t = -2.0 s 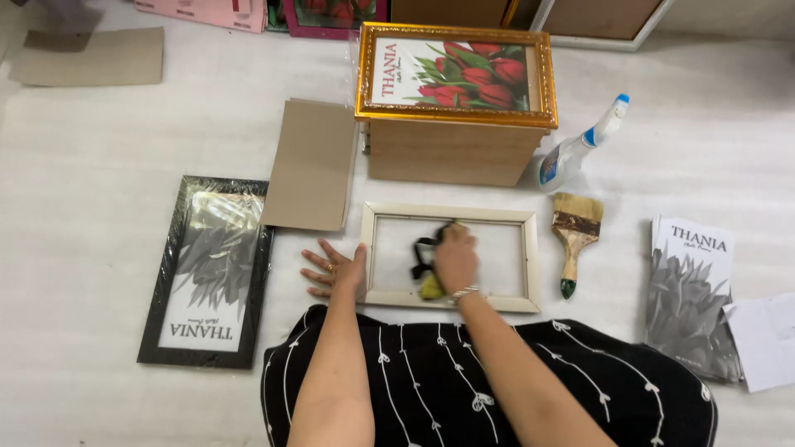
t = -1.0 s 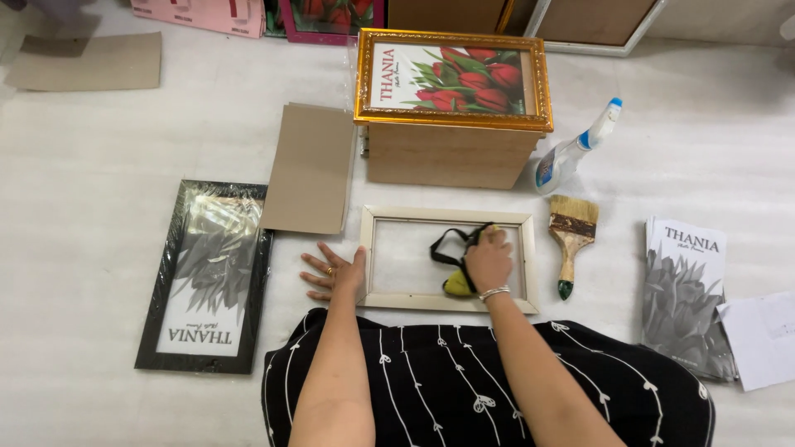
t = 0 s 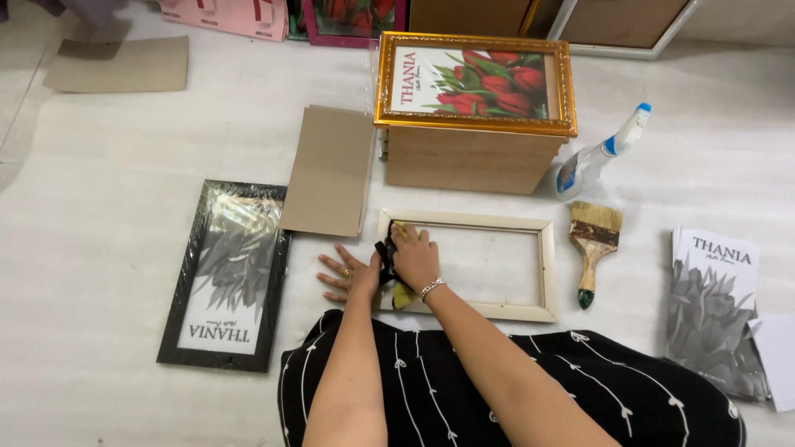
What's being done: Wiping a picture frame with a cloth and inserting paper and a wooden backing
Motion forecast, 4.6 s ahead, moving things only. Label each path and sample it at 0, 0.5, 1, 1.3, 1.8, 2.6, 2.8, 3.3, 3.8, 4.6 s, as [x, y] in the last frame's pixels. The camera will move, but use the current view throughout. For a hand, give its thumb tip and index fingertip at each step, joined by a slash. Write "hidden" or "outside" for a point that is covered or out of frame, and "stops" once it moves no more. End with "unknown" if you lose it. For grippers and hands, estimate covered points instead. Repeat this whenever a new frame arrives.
yellow cloth with black trim: [400, 266] [511, 280] [409, 276] [487, 281] [425, 274] [465, 274] [416, 278] [532, 286] [421, 274] [504, 283]
right hand: [399, 253]/[394, 228] [524, 269]/[530, 247] [411, 260]/[399, 250] [488, 267]/[472, 255] [423, 260]/[411, 253] [460, 256]/[448, 253] [408, 267]/[400, 265] [535, 283]/[523, 287] [402, 281]/[394, 281] [476, 289]/[473, 283]

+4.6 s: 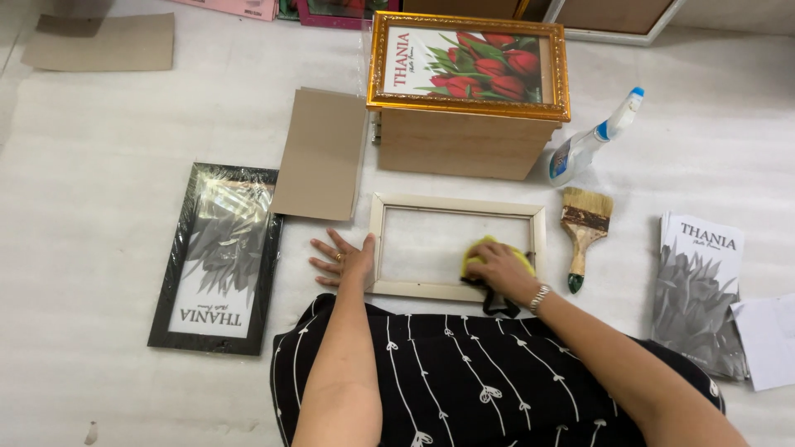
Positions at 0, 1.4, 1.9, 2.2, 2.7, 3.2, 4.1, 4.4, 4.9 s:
yellow cloth with black trim: [494, 269] [464, 264] [468, 267] [513, 269] [407, 261] [506, 264] [506, 272] [464, 266] [432, 265]
right hand: [467, 276]/[464, 270] [438, 270]/[432, 268] [455, 267]/[447, 260] [504, 263]/[501, 264] [395, 259]/[389, 256] [505, 244]/[496, 237] [513, 251]/[508, 242] [462, 259]/[461, 235] [428, 251]/[421, 236]

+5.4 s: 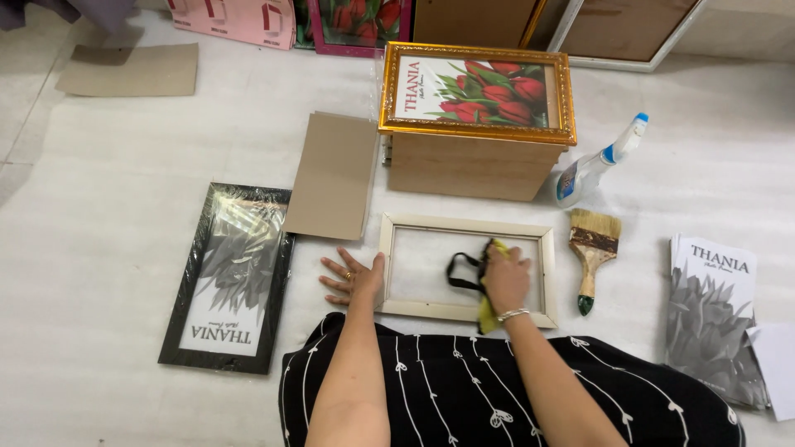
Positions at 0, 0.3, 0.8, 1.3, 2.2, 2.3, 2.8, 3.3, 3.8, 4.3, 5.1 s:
yellow cloth with black trim: [488, 283] [407, 279] [500, 286] [450, 275] [509, 289] [492, 286] [404, 271] [424, 273] [519, 285] [443, 280] [514, 294]
right hand: [493, 262]/[490, 249] [408, 260]/[401, 250] [505, 264]/[501, 250] [450, 265]/[443, 253] [517, 273]/[523, 255] [499, 270]/[501, 253] [403, 252]/[397, 235] [420, 255]/[417, 239] [528, 266]/[536, 251] [444, 256]/[459, 243] [521, 276]/[523, 265]

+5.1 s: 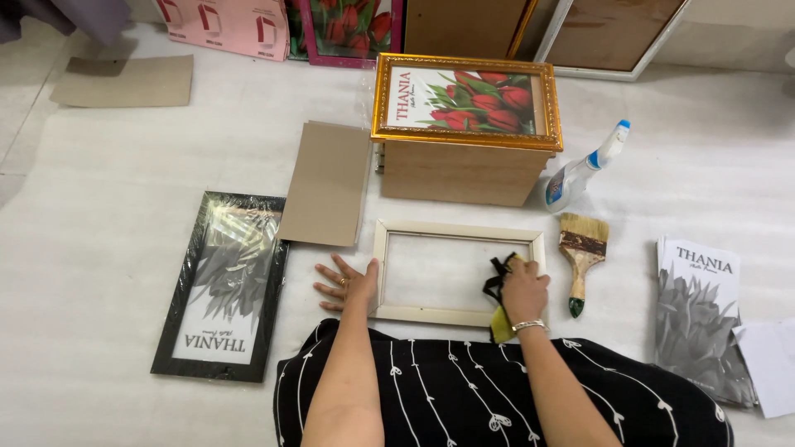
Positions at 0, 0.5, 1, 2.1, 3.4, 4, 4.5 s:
yellow cloth with black trim: [504, 296] [399, 290] [511, 296] [529, 309] [466, 297] [459, 298] [511, 290]
right hand: [512, 277]/[513, 267] [391, 285]/[385, 271] [515, 277]/[515, 263] [525, 290]/[516, 285] [457, 288]/[452, 288] [449, 296]/[447, 296] [507, 268]/[501, 263]

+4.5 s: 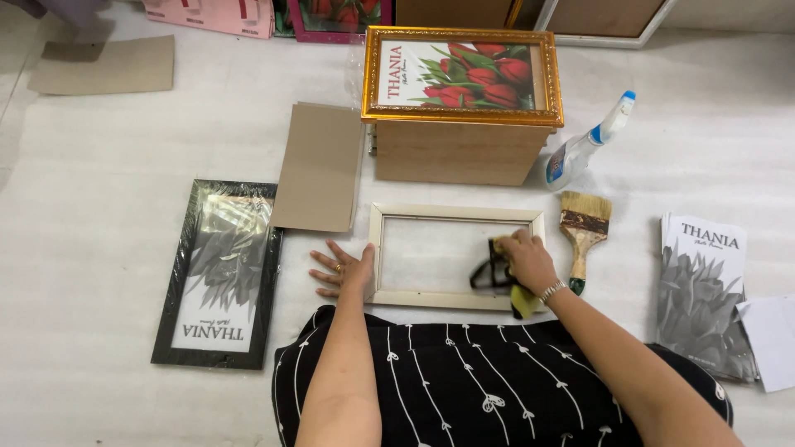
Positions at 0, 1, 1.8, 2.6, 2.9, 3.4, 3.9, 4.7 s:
yellow cloth with black trim: [512, 273] [446, 267] [417, 277] [413, 272] [419, 280] [422, 259] [414, 267] [406, 281]
right hand: [507, 251]/[501, 246] [439, 251]/[428, 240] [409, 268]/[398, 264] [408, 262]/[397, 259] [417, 271]/[404, 272] [421, 247]/[409, 243] [410, 254]/[397, 253] [402, 269]/[392, 270]

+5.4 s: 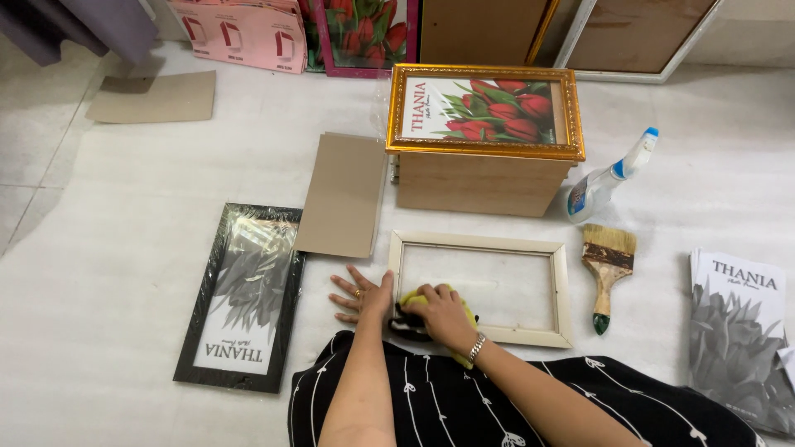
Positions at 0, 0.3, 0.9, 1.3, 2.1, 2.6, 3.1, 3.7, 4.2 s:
yellow cloth with black trim: [429, 318] [432, 295] [426, 315] [430, 277] [429, 276] [428, 319] [425, 276] [435, 318] [435, 287]
right hand: [421, 309]/[410, 311] [429, 280]/[416, 276] [420, 309]/[411, 310] [428, 258]/[416, 251] [424, 258]/[413, 251] [420, 314]/[410, 312] [417, 266]/[407, 267] [426, 312]/[417, 313] [429, 274]/[416, 271]

